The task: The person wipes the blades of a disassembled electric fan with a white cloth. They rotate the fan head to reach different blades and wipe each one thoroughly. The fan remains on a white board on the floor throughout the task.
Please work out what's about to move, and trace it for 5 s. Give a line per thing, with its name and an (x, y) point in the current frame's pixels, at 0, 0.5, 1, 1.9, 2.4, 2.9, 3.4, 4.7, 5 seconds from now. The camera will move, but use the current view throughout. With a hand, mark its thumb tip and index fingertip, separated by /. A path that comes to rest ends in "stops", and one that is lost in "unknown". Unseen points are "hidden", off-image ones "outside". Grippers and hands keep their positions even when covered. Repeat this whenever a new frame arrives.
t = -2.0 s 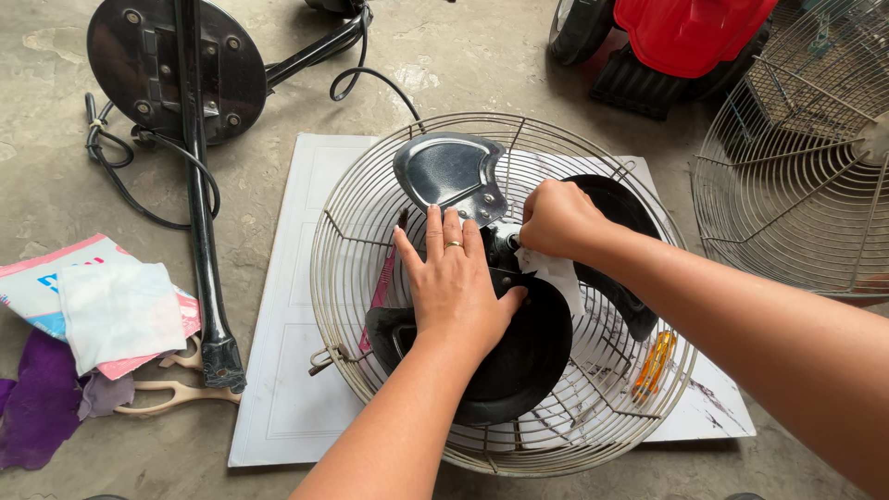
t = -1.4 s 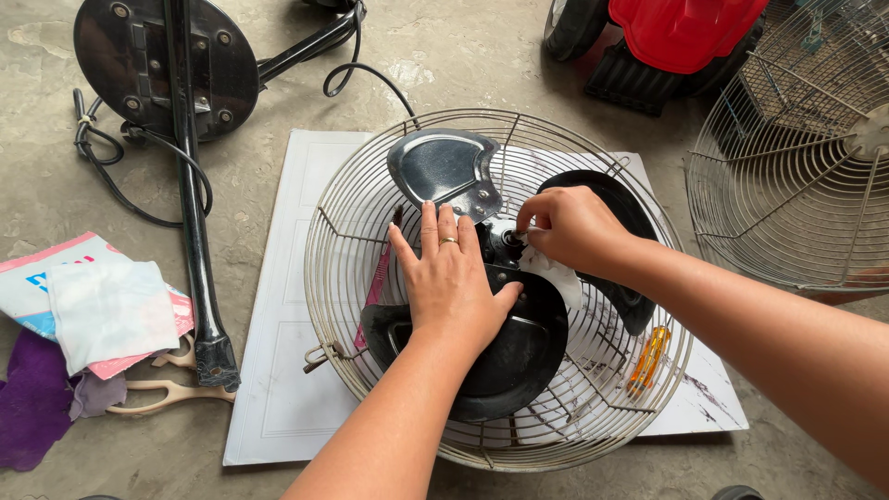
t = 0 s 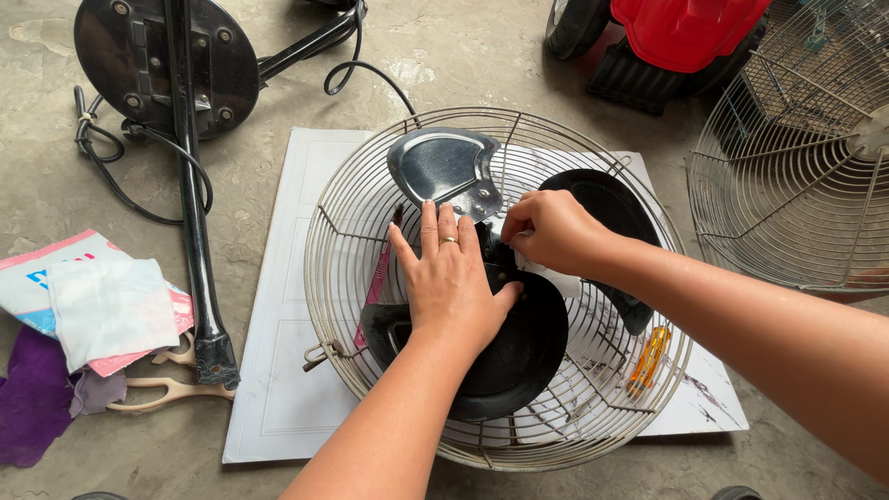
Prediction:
white wiping cloth: (547, 275) (532, 270) (501, 225) (506, 230) (493, 244) (549, 244) (578, 273) (649, 248) (591, 163)
left hand: (517, 291)/(460, 211) (517, 292)/(460, 211) (517, 291)/(460, 210) (491, 282)/(459, 208) (510, 296)/(459, 218) (518, 296)/(461, 213) (518, 298)/(458, 216) (510, 305)/(466, 222) (512, 306)/(467, 223)
right hand: (516, 241)/(504, 239) (511, 240)/(506, 233) (514, 225)/(503, 203) (489, 270)/(481, 260) (501, 270)/(497, 262) (544, 211)/(545, 205) (583, 256)/(578, 246) (585, 256)/(642, 249) (547, 206)/(576, 169)

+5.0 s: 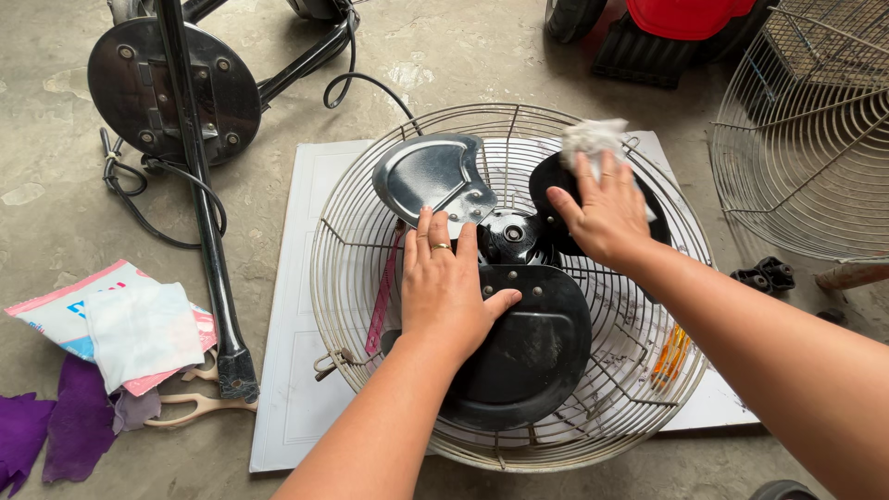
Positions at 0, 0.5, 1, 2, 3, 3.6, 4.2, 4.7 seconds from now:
white wiping cloth: (593, 143) (633, 186) (657, 264) (647, 236) (611, 262) (590, 251) (652, 255) (578, 205)
right hand: (550, 193)/(580, 151) (592, 231)/(629, 195) (604, 291)/(645, 273) (603, 247)/(645, 241) (568, 279)/(577, 246) (545, 258)/(555, 242) (630, 232)/(650, 245) (513, 229)/(525, 187)

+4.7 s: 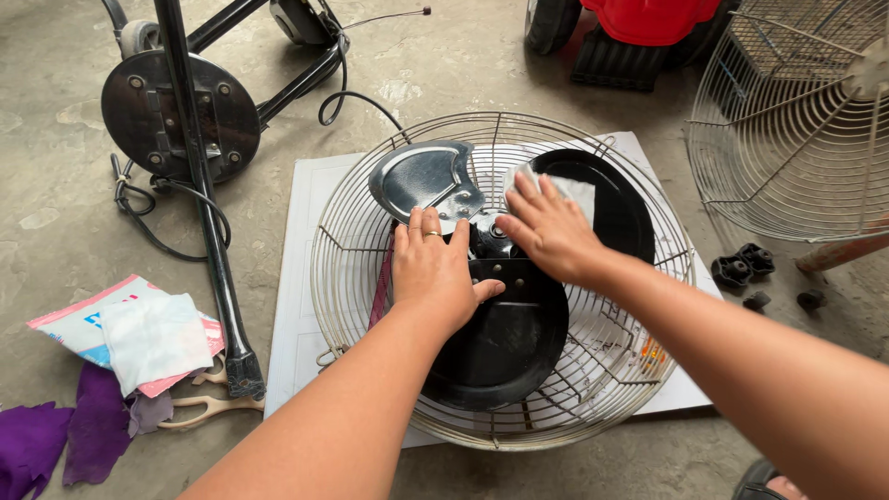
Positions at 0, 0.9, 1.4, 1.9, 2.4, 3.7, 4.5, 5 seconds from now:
white wiping cloth: (560, 196) (597, 250) (509, 336) (522, 284) (562, 243) (462, 344) (530, 288) (513, 343)
left hand: (500, 289)/(457, 218) (500, 286)/(451, 210) (431, 286)/(436, 244) (435, 286)/(435, 245) (438, 287)/(431, 240) (449, 285)/(429, 237) (455, 295)/(433, 242) (454, 299)/(432, 241)
right hand: (500, 221)/(511, 183) (619, 234)/(605, 227) (479, 425)/(472, 338) (450, 358)/(462, 282) (547, 337)/(536, 257) (440, 462)/(418, 370) (530, 369)/(518, 286) (553, 426)/(513, 343)

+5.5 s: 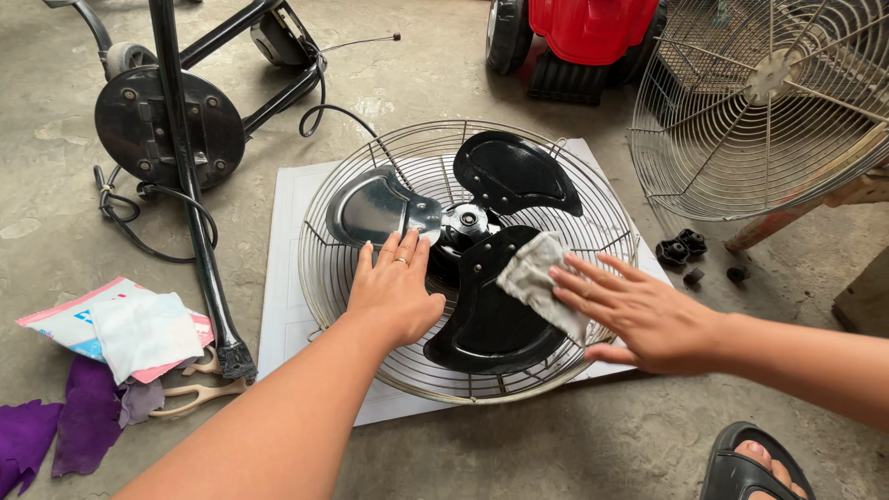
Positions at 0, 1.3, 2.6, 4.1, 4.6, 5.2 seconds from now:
white wiping cloth: (546, 282) (551, 306) (551, 314) (586, 234) (537, 239) (546, 238)
left hand: (432, 298)/(421, 236) (435, 300)/(423, 239) (437, 304)/(424, 240) (500, 298)/(492, 271) (503, 221)/(512, 224) (517, 243)/(518, 239)
right hand: (582, 352)/(558, 281) (632, 386)/(571, 322) (615, 388)/(561, 321) (602, 206)/(576, 201) (557, 213)/(538, 203) (587, 191)/(564, 207)

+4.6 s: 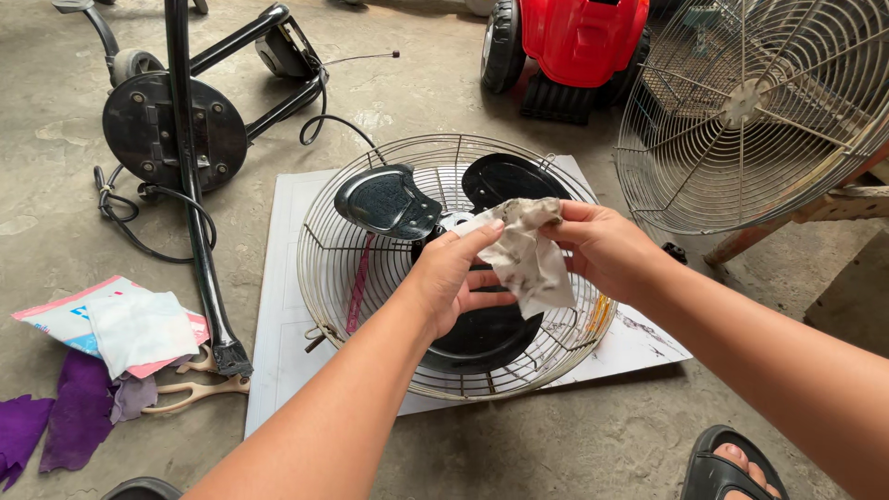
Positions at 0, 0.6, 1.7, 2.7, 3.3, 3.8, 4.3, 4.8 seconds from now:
white wiping cloth: (525, 250) (534, 248) (498, 255) (459, 283) (454, 284) (442, 354) (411, 372) (481, 373)
left hand: (494, 231)/(502, 234) (506, 252)/(507, 249) (405, 257)/(409, 241) (373, 295)/(389, 244) (383, 300)/(393, 247) (387, 301)/(392, 249) (386, 297)/(391, 250) (390, 303)/(392, 250)
right hand: (545, 226)/(527, 216) (573, 205)/(551, 220) (492, 314)/(498, 255) (433, 369)/(434, 298) (465, 335)/(459, 273) (461, 369)/(452, 350) (421, 370)/(418, 362) (502, 358)/(499, 359)

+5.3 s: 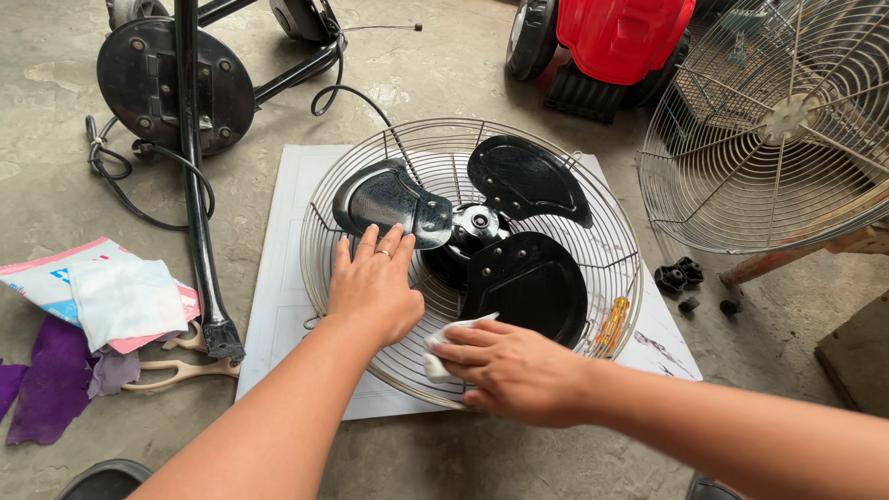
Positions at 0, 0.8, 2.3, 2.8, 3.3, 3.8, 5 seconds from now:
white wiping cloth: (451, 347) (494, 353) (556, 341) (566, 285) (561, 289) (550, 245) (535, 234)
right hand: (465, 407)/(441, 360) (546, 433)/(506, 375) (561, 328)/(577, 307) (565, 252)/(569, 245) (561, 275)/(557, 270) (586, 211)/(538, 239) (602, 198)/(521, 235)

